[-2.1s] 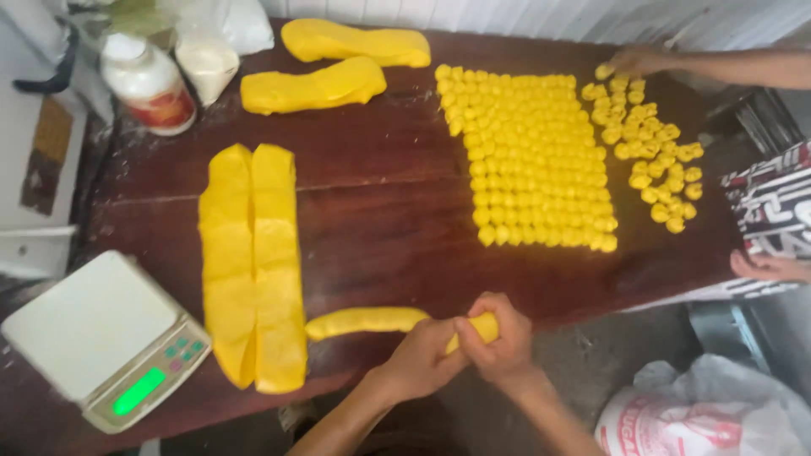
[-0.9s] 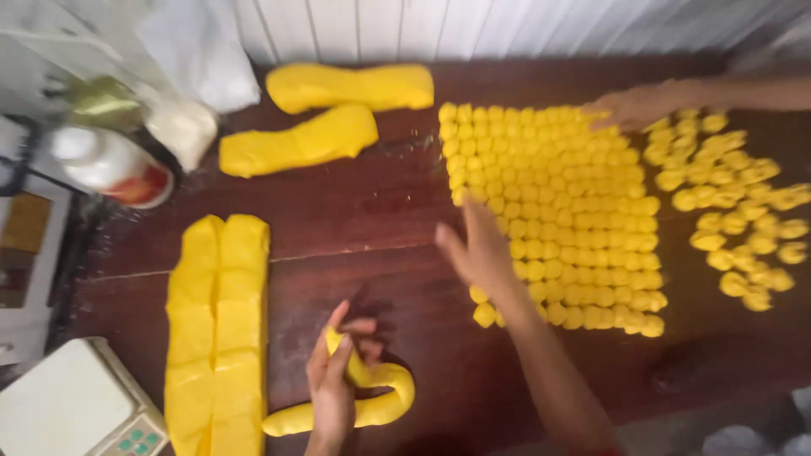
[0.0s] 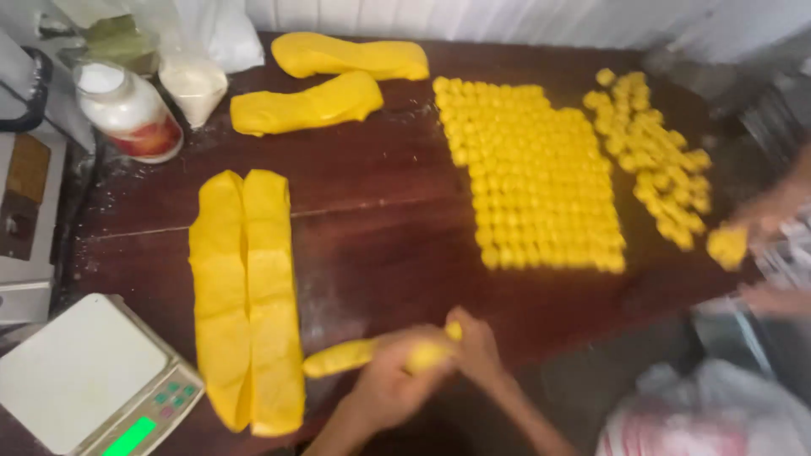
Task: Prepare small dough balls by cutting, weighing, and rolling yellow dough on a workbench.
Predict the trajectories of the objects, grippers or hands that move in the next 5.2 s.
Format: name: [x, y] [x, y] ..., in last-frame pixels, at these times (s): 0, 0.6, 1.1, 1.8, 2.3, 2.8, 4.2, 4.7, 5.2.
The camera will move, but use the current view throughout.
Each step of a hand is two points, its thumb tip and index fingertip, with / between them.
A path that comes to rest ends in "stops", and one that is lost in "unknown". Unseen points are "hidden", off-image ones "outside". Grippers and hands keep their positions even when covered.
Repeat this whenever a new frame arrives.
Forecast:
yellow dough rope: [367, 352] [409, 317] [367, 353] [398, 335] [407, 319] [373, 343] [393, 320] [390, 325] [365, 321]
small yellow dough ball: [452, 332] [451, 165] stops
small yellow dough ball: hidden hidden hidden [467, 205] [458, 189] [451, 175] stops
left hand: [450, 361]/[453, 351] [375, 269]/[367, 254] [444, 333]/[443, 292] [393, 291]/[398, 290] [394, 271]/[396, 256] [415, 327]/[419, 277] [379, 279]/[384, 281] [419, 287]/[417, 243] [431, 336]/[434, 333]
right hand: [445, 331]/[457, 323] [459, 180]/[480, 150] [427, 317]/[439, 294] [464, 202]/[474, 188] [451, 172]/[479, 139] [414, 314]/[425, 282] [458, 188]/[466, 175] [411, 285]/[417, 259] [441, 291]/[452, 289]

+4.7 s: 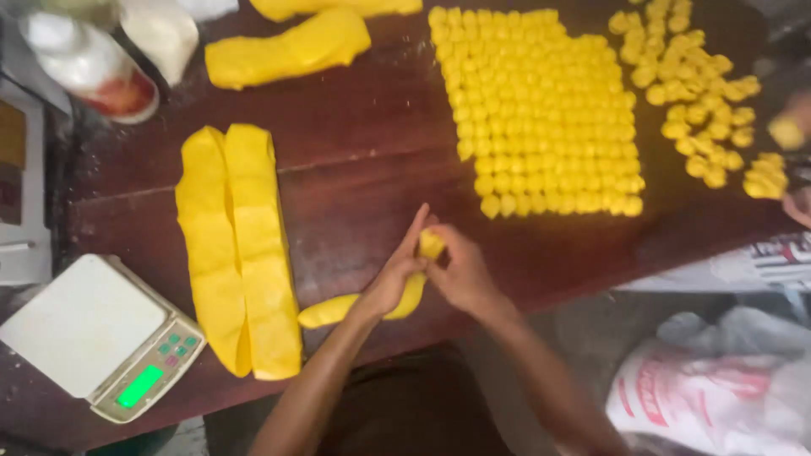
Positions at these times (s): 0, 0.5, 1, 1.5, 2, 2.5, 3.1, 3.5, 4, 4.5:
yellow dough rope: [399, 304] [372, 303] [396, 285] [358, 299] [368, 306] [383, 287] [365, 286] [367, 287] [381, 269] [423, 246]
small yellow dough ball: hidden [469, 272] [477, 155] [462, 164] stops
small yellow dough ball: hidden hidden hidden hidden hidden hidden hidden hidden [467, 223] [473, 188]
left hand: [429, 264]/[425, 216] [442, 317]/[446, 313] [396, 252]/[400, 253] [397, 248]/[390, 215] [431, 304]/[436, 298] [401, 250]/[405, 250] [393, 232]/[387, 203] [419, 298]/[420, 275] [437, 246]/[419, 209] [398, 286]/[380, 245]
right hand: [420, 262]/[425, 233] [453, 265]/[464, 263] [466, 157]/[485, 135] [404, 272]/[408, 226] [435, 277]/[445, 274] [475, 186]/[488, 170] [418, 254]/[427, 213] [404, 277]/[414, 266] [466, 222]/[472, 208] [479, 209]/[490, 181]

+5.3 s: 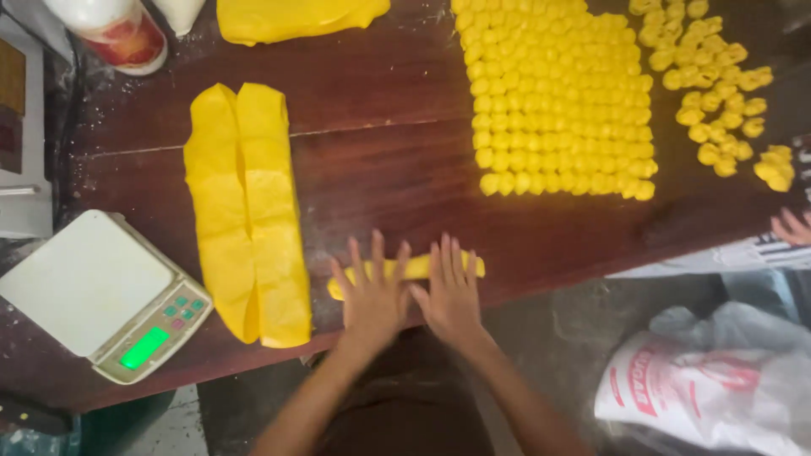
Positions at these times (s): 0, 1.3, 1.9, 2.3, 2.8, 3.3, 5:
yellow dough rope: [408, 270] [421, 297] [394, 282] [389, 296] [370, 260] hidden [359, 236]
small yellow dough ball: hidden hidden hidden hidden [478, 69] outside outside
left hand: [417, 290]/[406, 247] [479, 291]/[472, 266] [406, 301]/[392, 262] [408, 304]/[411, 286] [388, 255]/[388, 249] unknown
right hand: [412, 288]/[437, 246] [516, 222]/[533, 204] [398, 288]/[403, 251] [390, 285]/[400, 269] [475, 80]/[477, 61] [457, 17]/outside outside

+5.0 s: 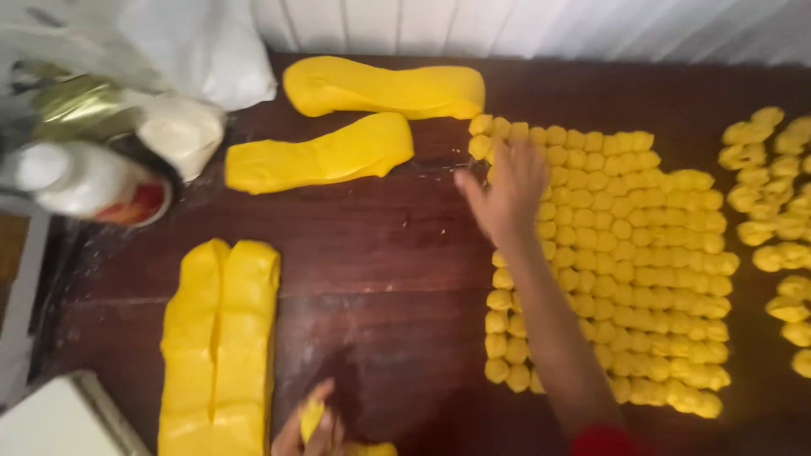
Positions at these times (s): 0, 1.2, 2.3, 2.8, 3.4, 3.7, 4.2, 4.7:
yellow dough rope: [323, 428] [338, 411] outside [324, 409] [374, 372] [345, 423] [334, 411] [336, 374]
small yellow dough ball: hidden [475, 254] [472, 155] stops
small yellow dough ball: hidden hidden hidden [485, 243] [472, 173] stops
small yellow dough ball: hidden hidden hidden hidden hidden hidden [442, 389] [476, 184]
left hand: [324, 411]/[323, 377] [340, 401]/[347, 395] outside [340, 414]/[346, 410] [377, 375]/[369, 311] [359, 442]/[364, 414] [354, 421]/[359, 413] [345, 358]/[342, 333]
right hand: [460, 180]/[490, 153] [469, 268]/[476, 251] [338, 431]/[350, 423] [476, 262]/[489, 243] [370, 383]/[367, 347] [343, 428]/[343, 406] [423, 372]/[440, 379] [466, 232]/[493, 206]

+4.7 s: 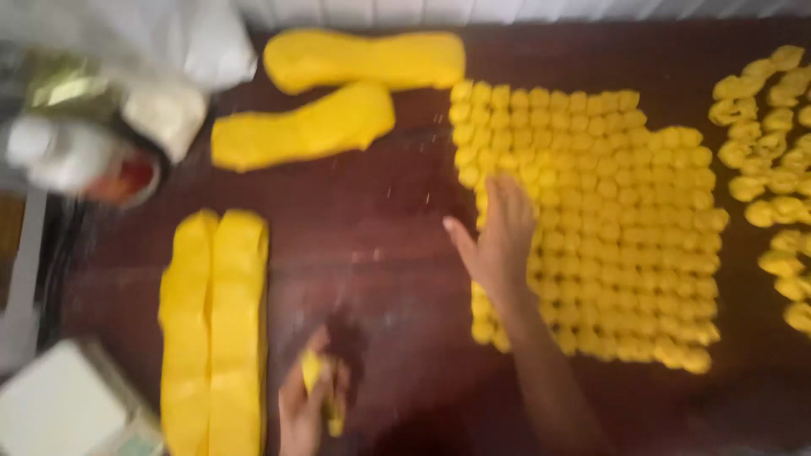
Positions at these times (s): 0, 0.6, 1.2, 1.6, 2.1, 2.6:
yellow dough rope: [319, 384] outside [332, 367] [354, 353] [331, 424] [320, 367]
small yellow dough ball: hidden hidden [473, 233] [447, 185] stops
left hand: [327, 367]/[324, 339] outside [333, 370]/[341, 317] [324, 345]/[356, 301] [332, 451]/[341, 419] [324, 383]/[332, 331]
right hand: [445, 225]/[473, 194] outside/[316, 450] [462, 242]/[473, 223] [401, 315]/[416, 266] [326, 420]/[337, 403] [429, 315]/[437, 305]

